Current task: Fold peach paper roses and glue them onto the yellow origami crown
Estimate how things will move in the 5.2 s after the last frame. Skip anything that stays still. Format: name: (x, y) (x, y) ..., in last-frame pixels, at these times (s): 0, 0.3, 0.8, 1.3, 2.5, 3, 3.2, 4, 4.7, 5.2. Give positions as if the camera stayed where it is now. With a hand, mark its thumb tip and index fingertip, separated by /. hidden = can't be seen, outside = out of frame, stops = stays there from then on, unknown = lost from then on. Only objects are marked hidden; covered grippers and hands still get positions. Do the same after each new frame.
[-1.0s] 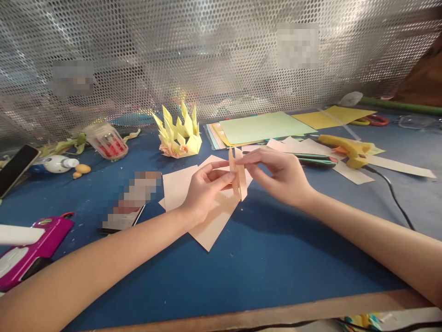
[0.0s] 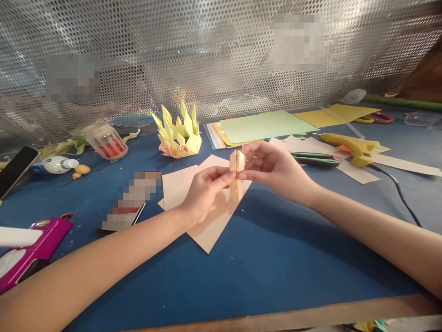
left hand: (242, 170)/(237, 175) (242, 172)/(237, 177) (238, 166)/(236, 179) (238, 166)/(236, 177) (239, 173)/(244, 174) (236, 175)/(244, 168) (237, 175)/(244, 170) (234, 174)/(249, 167) (237, 178)/(247, 161) (230, 176)/(234, 154)
right hand: (236, 177)/(238, 157) (237, 179)/(243, 163) (234, 179)/(246, 175) (233, 180)/(244, 174) (240, 171)/(235, 169) (243, 171)/(242, 175) (244, 173)/(241, 176) (244, 168)/(240, 169) (246, 167)/(243, 174) (242, 174)/(240, 177)

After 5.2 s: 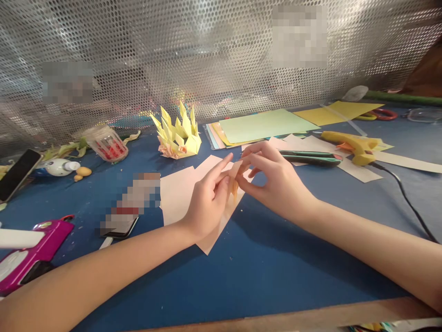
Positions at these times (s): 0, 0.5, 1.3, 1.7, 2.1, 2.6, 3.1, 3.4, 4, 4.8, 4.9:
folded peach paper piece: (234, 176) (233, 180) (234, 180) (233, 181) (228, 173) (227, 168) (230, 180) (229, 179) (227, 177) stops
left hand: (228, 176)/(232, 155) (229, 173)/(231, 155) (227, 176)/(232, 161) (227, 175)/(230, 158) (229, 168)/(217, 151) (232, 170)/(218, 151) (231, 178)/(222, 162) (233, 177)/(226, 160) (234, 176)/(228, 161) (237, 177)/(226, 158) (235, 176)/(225, 157)
right hand: (240, 174)/(238, 178) (240, 173)/(236, 176) (246, 170)/(241, 179) (239, 173)/(239, 178) (242, 179)/(225, 178) (250, 176)/(228, 180) (236, 183)/(236, 185) (233, 185)/(240, 183) (240, 178)/(239, 184) (236, 179)/(245, 181) (238, 179)/(244, 183)

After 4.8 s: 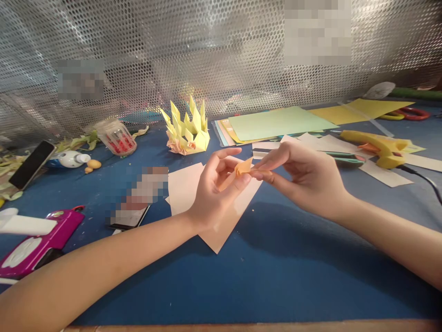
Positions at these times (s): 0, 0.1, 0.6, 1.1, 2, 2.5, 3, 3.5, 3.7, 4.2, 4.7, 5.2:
folded peach paper piece: (242, 170) (242, 172) (240, 180) (244, 175) (244, 179) (245, 181) (244, 181) (247, 168) (245, 162) (242, 163) (241, 163) (243, 170)
left hand: (253, 174)/(241, 154) (251, 174)/(241, 153) (249, 178)/(238, 157) (247, 177)/(237, 156) (248, 181)/(235, 165) (259, 187)/(238, 162) (254, 184)/(239, 159) (242, 169)/(242, 170) (247, 172)/(247, 170) (245, 171)/(244, 173) (246, 170)/(244, 173) (246, 174)/(234, 167)
right hand: (252, 176)/(262, 179) (255, 177)/(262, 181) (257, 183)/(267, 185) (255, 186)/(260, 178) (245, 186)/(254, 183) (247, 182)/(258, 181) (249, 178)/(257, 182) (249, 167)/(260, 170) (248, 173)/(257, 174) (245, 173)/(249, 173) (246, 170)/(253, 169) (249, 167)/(255, 170)

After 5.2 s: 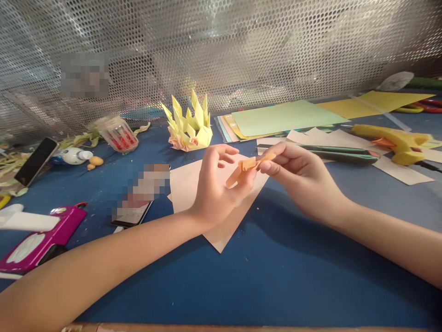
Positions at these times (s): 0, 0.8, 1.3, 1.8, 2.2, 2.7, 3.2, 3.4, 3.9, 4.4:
folded peach paper piece: (248, 166) (251, 164) (252, 159) (256, 163) (254, 165) (247, 167) (242, 159) (242, 160) (246, 161) (247, 157)
left hand: (252, 171)/(238, 163) (251, 170)/(252, 175) (256, 168)/(254, 161) (260, 175)/(261, 162) (256, 169)/(256, 155) (257, 169)/(242, 145) (249, 166)/(239, 154) (248, 168)/(238, 155) (250, 169)/(236, 154) (253, 166)/(240, 158)
right hand: (255, 163)/(261, 166) (246, 173)/(254, 171) (251, 164)/(255, 154) (254, 165)/(257, 164) (254, 165)/(262, 164) (252, 164)/(259, 168) (245, 174)/(243, 161) (243, 180)/(242, 167) (248, 170)/(248, 176) (246, 170)/(254, 180)

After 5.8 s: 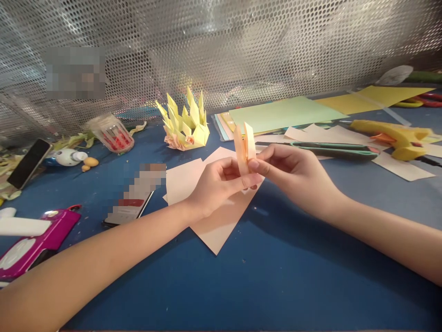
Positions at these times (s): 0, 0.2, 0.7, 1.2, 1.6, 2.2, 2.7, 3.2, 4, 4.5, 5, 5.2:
folded peach paper piece: (246, 154) (245, 155) (247, 156) (253, 171) (251, 175) (254, 173) (251, 168) (259, 180) (260, 169) (257, 166) stops
left hand: (270, 178)/(253, 176) (266, 177)/(254, 186) (274, 180)/(256, 189) (261, 182)/(249, 208) (266, 175)/(255, 208) (271, 180)/(257, 208) (264, 176)/(260, 196) (249, 179)/(270, 173) (258, 177)/(274, 186) (250, 168)/(266, 167) (252, 165)/(266, 153) (251, 164)/(265, 154)
right hand: (243, 167)/(253, 172) (242, 170)/(253, 173) (242, 173)/(255, 177) (253, 162)/(255, 150) (252, 160)/(261, 159) (259, 164)/(260, 151) (267, 162)/(252, 178) (258, 181)/(256, 193) (261, 168)/(260, 175) (259, 169)/(253, 173) (253, 170)/(248, 172) (254, 168)/(248, 169)

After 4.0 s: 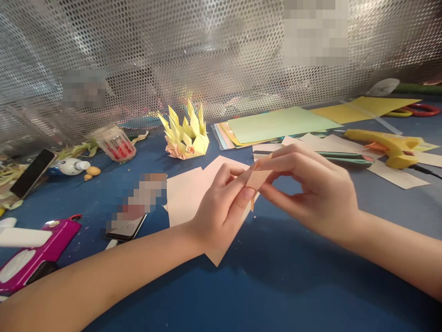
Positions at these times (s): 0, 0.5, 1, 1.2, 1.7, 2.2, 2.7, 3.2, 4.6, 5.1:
folded peach paper piece: (257, 180) (254, 176) (254, 173) (255, 172) (253, 171) (249, 171) (246, 178) (249, 173) (239, 178) (238, 181)
left hand: (255, 188)/(271, 196) (247, 178)/(264, 177) (250, 175)/(263, 163) (248, 174)/(262, 164) (245, 175)/(263, 163) (244, 169)/(253, 185) (239, 161)/(246, 184) (254, 179)/(260, 179) (247, 161)/(250, 186) (247, 174)/(237, 178)
right hand: (258, 179)/(256, 186) (257, 179)/(250, 183) (251, 180)/(246, 182) (252, 178)/(246, 179) (255, 176)/(252, 184) (258, 173)/(248, 178) (252, 177)/(241, 175) (255, 173)/(251, 176) (262, 173)/(242, 175) (249, 179)/(245, 181)

